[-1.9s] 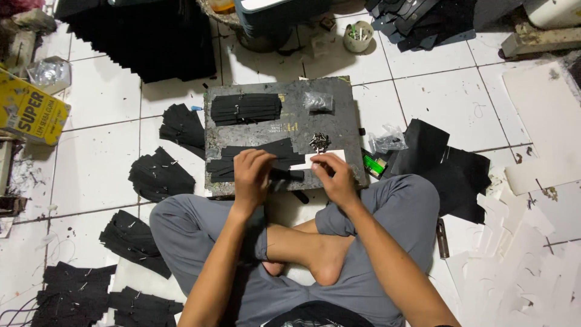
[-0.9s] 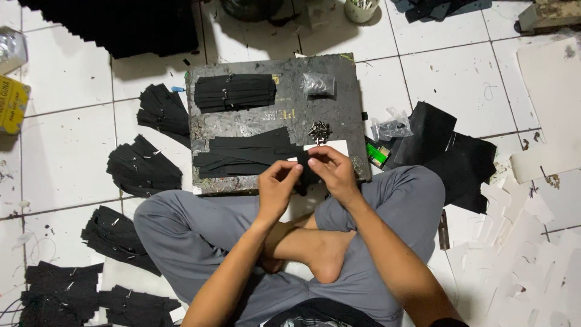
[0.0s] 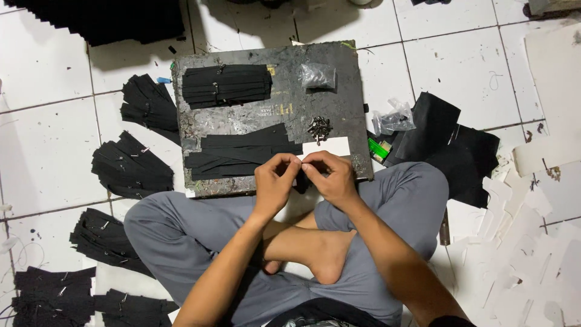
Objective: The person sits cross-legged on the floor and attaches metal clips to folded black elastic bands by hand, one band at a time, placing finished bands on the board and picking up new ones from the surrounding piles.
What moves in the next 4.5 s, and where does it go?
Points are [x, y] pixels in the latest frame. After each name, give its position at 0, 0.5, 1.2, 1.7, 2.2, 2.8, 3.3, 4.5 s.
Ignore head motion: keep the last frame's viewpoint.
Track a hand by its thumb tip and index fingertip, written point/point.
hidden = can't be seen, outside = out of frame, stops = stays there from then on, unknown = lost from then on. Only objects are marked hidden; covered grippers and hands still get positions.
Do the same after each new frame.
small metal clip: hidden hidden hidden [307, 126] [329, 128] [318, 153] [311, 163] [314, 166]
left hand: [295, 163]/[299, 165] [296, 162]/[297, 160] [291, 157]/[291, 154] [295, 161]/[296, 159] [291, 164]/[291, 163] [284, 164]/[285, 162] [291, 165]/[292, 162] [302, 171]/[303, 171]
right hand: [304, 166]/[304, 162] [312, 158]/[309, 156] [319, 128]/[319, 117] [313, 130]/[313, 127] [332, 126]/[330, 123] [324, 159]/[325, 150] [320, 162]/[315, 155] [319, 162]/[317, 157]

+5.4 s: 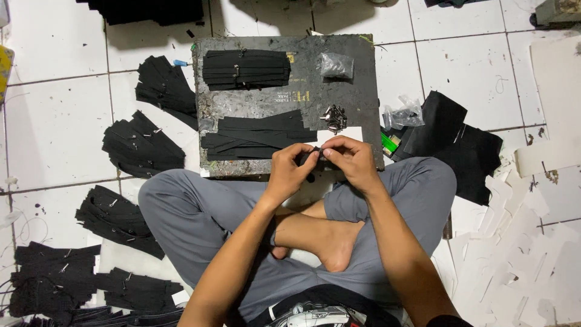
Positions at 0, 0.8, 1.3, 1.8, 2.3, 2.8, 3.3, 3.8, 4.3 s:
right hand: [324, 151]/[322, 147] [322, 148]/[320, 143] [320, 146]/[319, 141] [318, 150]/[316, 145] [321, 148]/[316, 145] [321, 147]/[316, 146] [321, 149]/[314, 149] [319, 149]/[318, 143] [385, 206]/[367, 202]

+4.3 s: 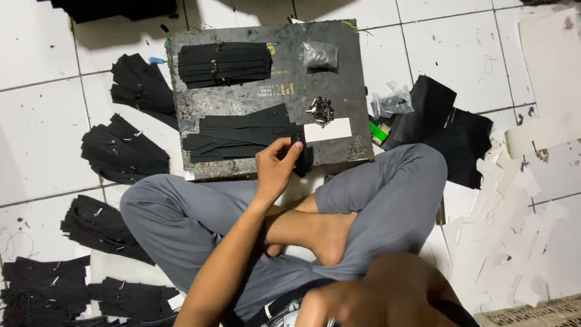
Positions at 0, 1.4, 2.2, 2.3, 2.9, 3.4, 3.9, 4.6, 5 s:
left hand: [298, 146]/[299, 144] [302, 151]/[306, 152] [305, 154]/[306, 159] stops
right hand: [371, 209]/[352, 205] [308, 151]/[309, 136] [308, 154]/[308, 149] stops

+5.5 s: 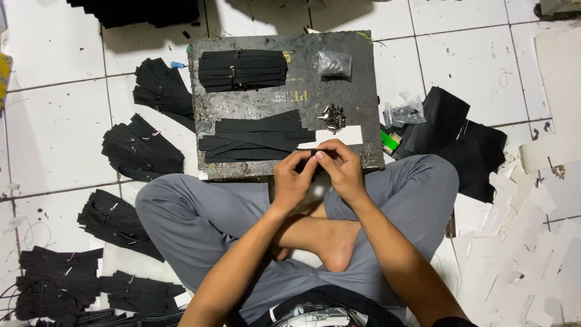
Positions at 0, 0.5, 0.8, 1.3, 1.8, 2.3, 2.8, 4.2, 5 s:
black elastic band: [313, 156] [315, 157] [317, 155] [313, 169] [307, 159] [307, 157] [309, 160] [292, 147] hidden
left hand: [315, 158]/[317, 159] [316, 156]/[318, 157] [315, 156]/[318, 157] [313, 154]/[314, 156] [297, 146]/[298, 144] [298, 146]/[298, 146] [306, 150]/[303, 156] [265, 133]/[266, 147] [212, 87]/[173, 76]
right hand: [318, 154]/[317, 151] [319, 152]/[318, 150] [318, 154]/[317, 150] [317, 162]/[316, 159] [315, 161]/[313, 158] [314, 159]/[312, 157] [315, 159]/[311, 154] [319, 156]/[317, 146] [282, 66]/[284, 50]

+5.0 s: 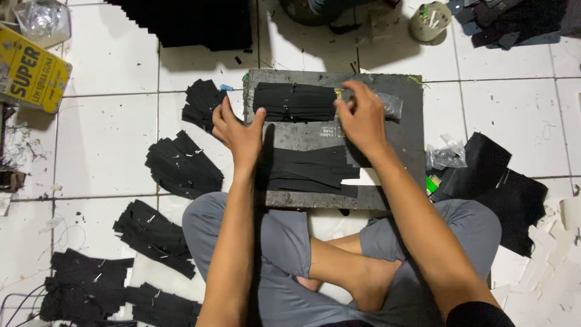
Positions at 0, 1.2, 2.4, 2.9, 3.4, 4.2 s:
black elastic band: hidden [339, 199] [365, 205] [361, 208] [357, 211] [356, 203]
left hand: [263, 112]/[228, 98] [334, 186]/[333, 194] [372, 212]/[372, 220] [360, 198]/[359, 197] [354, 196]/[356, 199] [353, 194]/[353, 192]
right hand: [337, 101]/[342, 86] [344, 189]/[347, 192] [372, 198]/[373, 196] [365, 203]/[367, 190] [364, 203]/[365, 198] [388, 186]/[387, 181]

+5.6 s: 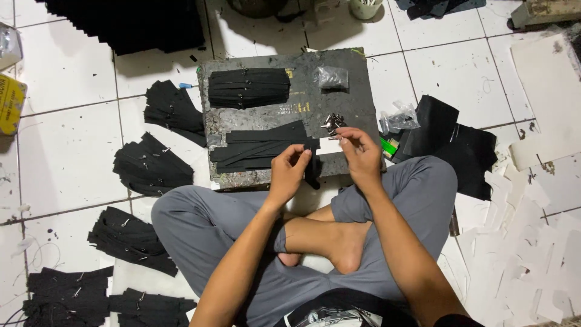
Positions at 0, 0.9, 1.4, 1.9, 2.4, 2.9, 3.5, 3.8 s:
small metal clip: [334, 137] [322, 151] [321, 153] [316, 155] stops
right hand: [343, 140]/[343, 138] [330, 149]/[325, 142] [325, 151]/[321, 145] [323, 151]/[320, 146] [322, 151]/[318, 148] [319, 153]/[316, 149] stops

